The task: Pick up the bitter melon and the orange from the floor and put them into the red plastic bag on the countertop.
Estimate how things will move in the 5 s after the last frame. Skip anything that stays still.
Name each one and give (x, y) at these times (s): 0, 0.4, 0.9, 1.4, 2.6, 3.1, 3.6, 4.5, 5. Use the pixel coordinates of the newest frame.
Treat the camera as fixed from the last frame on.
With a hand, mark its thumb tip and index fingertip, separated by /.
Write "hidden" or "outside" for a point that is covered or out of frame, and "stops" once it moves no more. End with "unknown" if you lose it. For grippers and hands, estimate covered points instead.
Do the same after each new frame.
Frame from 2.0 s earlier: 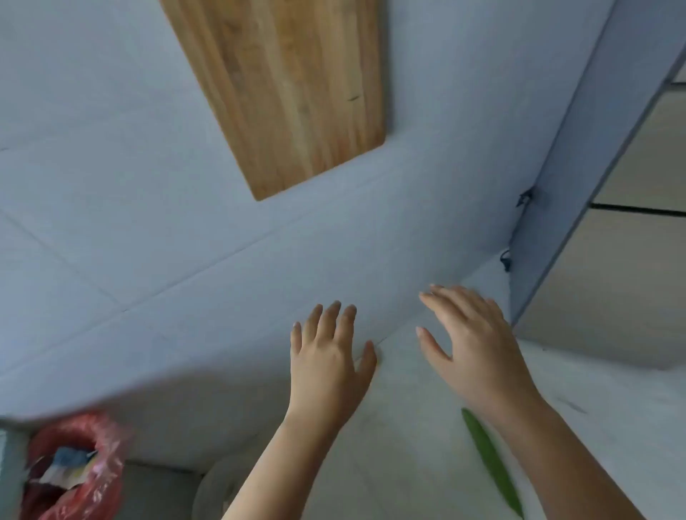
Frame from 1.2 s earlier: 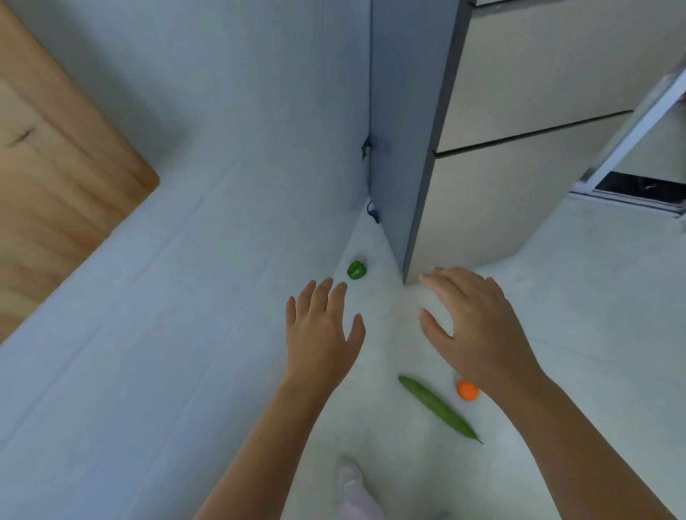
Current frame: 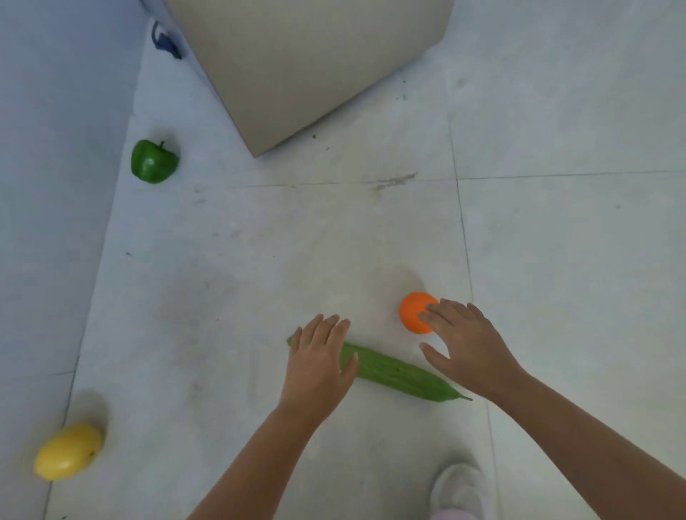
green bitter melon: (377, 368) (377, 368) (377, 370) (370, 368) (348, 353) hidden hidden hidden hidden
orange: (419, 313) (419, 313) (407, 312) (403, 315) (494, 264) hidden hidden hidden hidden
left hand: (355, 355)/(344, 328) (376, 363)/(368, 335) (371, 381)/(368, 354) (367, 377)/(367, 343) (376, 365)/(351, 328) unknown
right hand: (424, 342)/(425, 323) (418, 336)/(420, 304) (399, 334)/(399, 296) (393, 334)/(392, 299) (467, 302)/(502, 196) unknown

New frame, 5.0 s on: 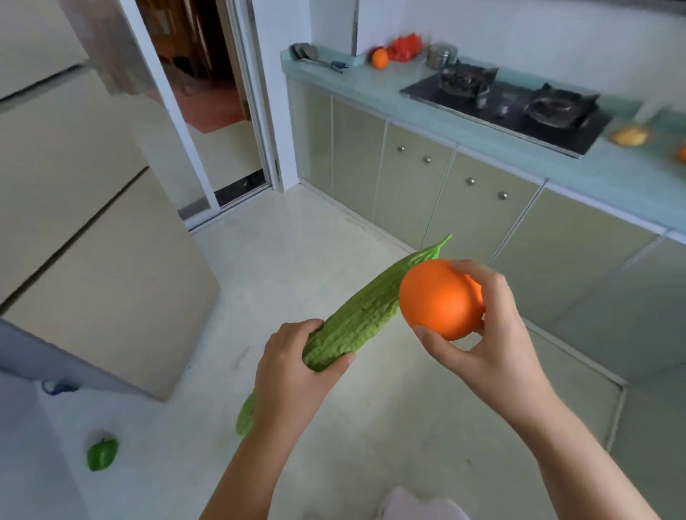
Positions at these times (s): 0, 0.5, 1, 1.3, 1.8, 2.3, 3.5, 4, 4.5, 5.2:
green bitter melon: (334, 339) (603, 334) outside outside outside outside outside outside outside outside
orange: (441, 300) outside outside outside outside outside outside outside outside outside
left hand: (352, 354)/(327, 326) (616, 357)/(578, 320) outside outside outside outside outside outside outside outside
right hand: (417, 335)/(446, 267) outside outside outside outside outside outside outside outside outside

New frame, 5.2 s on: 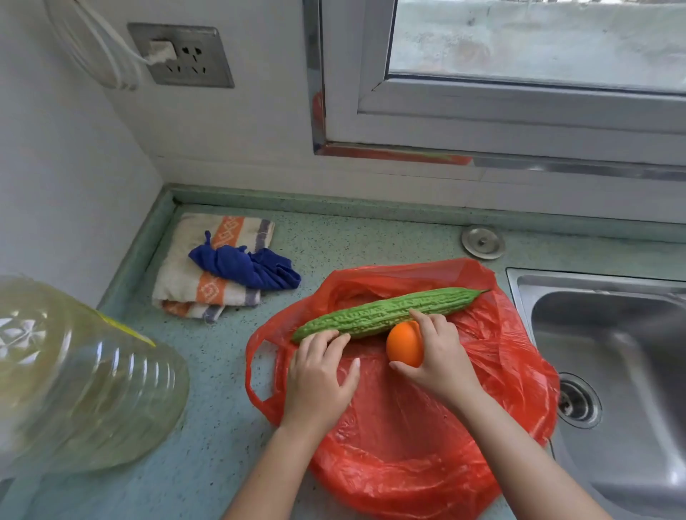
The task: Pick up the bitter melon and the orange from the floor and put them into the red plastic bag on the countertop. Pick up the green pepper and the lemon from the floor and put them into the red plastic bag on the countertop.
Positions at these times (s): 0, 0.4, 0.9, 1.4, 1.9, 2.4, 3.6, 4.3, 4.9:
orange: (409, 344) (399, 351) (392, 352) (388, 356) (389, 359) (389, 359) hidden hidden hidden
left hand: (356, 358)/(346, 340) (361, 353)/(351, 335) (363, 357)/(353, 339) (362, 363)/(350, 344) (404, 387)/(390, 356) (545, 482)/(535, 434) unknown
right hand: (390, 363)/(411, 307) (384, 373)/(391, 323) (373, 377)/(388, 322) (379, 379)/(391, 328) (434, 389)/(442, 354) outside/(614, 488) unknown

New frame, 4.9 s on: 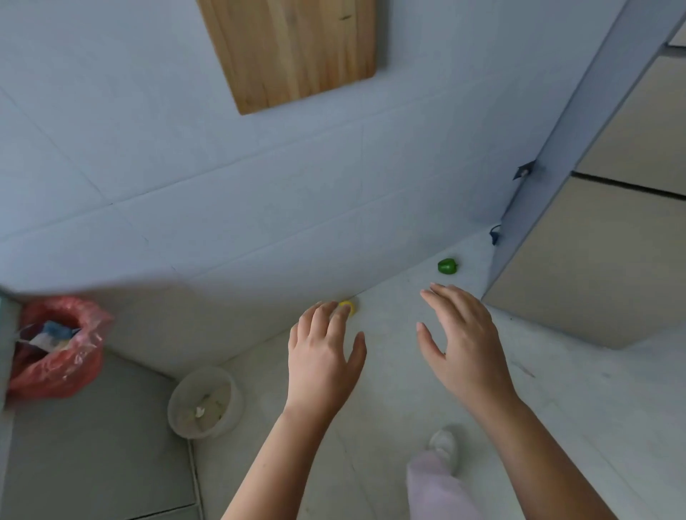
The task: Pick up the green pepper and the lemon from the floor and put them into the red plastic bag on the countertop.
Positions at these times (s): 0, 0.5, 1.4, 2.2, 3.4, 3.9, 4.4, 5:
green bell pepper: (447, 266) (447, 266) (447, 266) (447, 266) (435, 269) (403, 279) (381, 292) (379, 294)
left hand: (357, 330)/(342, 311) (479, 202)/(461, 194) (405, 208)/(392, 210) (416, 261)/(410, 261) (423, 280)/(419, 274) (385, 291)/(378, 289) (353, 309)/(345, 303) (349, 309)/(336, 301)
right hand: (422, 319)/(425, 294) (533, 188)/(528, 178) (451, 182)/(445, 179) (437, 259)/(436, 256) (434, 274)/(432, 263) (405, 285)/(398, 275) (382, 297)/(374, 287) (379, 299)/(373, 289)

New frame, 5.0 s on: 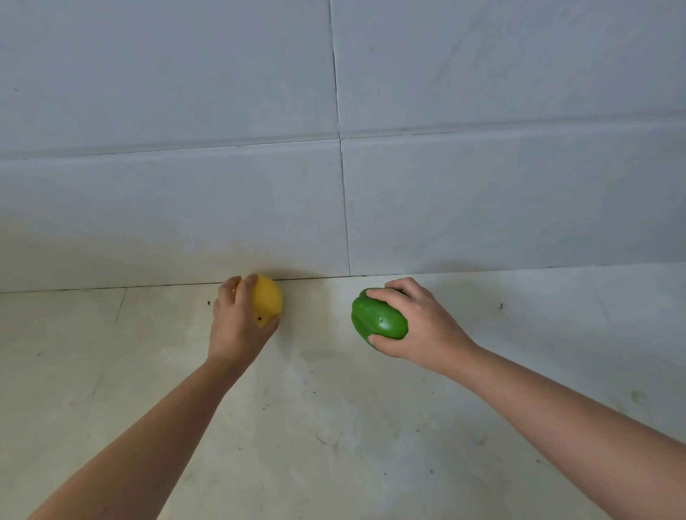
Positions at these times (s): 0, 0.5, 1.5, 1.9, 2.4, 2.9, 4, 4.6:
green bell pepper: (381, 317) (415, 306) hidden hidden hidden hidden hidden hidden
yellow lemon: (259, 300) (321, 300) hidden hidden hidden hidden hidden hidden
left hand: (276, 315)/(250, 274) (342, 320)/(310, 264) unknown
right hand: (369, 337)/(366, 291) (402, 327)/(396, 275) unknown

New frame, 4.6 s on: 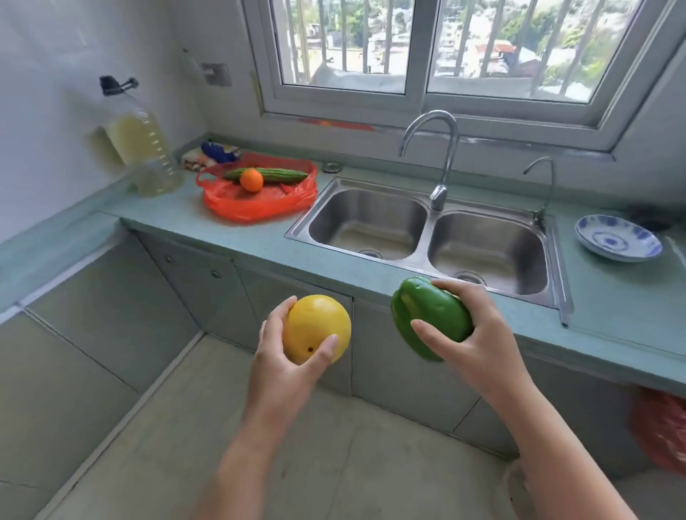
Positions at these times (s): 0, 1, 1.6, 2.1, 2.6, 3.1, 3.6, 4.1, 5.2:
green bell pepper: (431, 317) (203, 189) (239, 163) (255, 167) (266, 175) (268, 175) (268, 176) (269, 174) (263, 164)
yellow lemon: (317, 330) (151, 219) (195, 171) (211, 166) (224, 170) (227, 170) (226, 169) (228, 169) (223, 158)
left hand: (336, 343)/(299, 293) (162, 222)/(140, 211) (204, 171)/(189, 167) (220, 172)/(208, 159) (231, 177)/(227, 165) (234, 177)/(229, 167) (233, 178)/(225, 164) (235, 178)/(227, 163) (243, 162)/(241, 153)
right hand: (410, 324)/(426, 282) (198, 199)/(200, 175) (234, 169)/(238, 154) (251, 172)/(257, 162) (260, 183)/(269, 175) (262, 186)/(270, 174) (263, 188)/(274, 173) (264, 184)/(273, 170) (261, 165)/(264, 159)

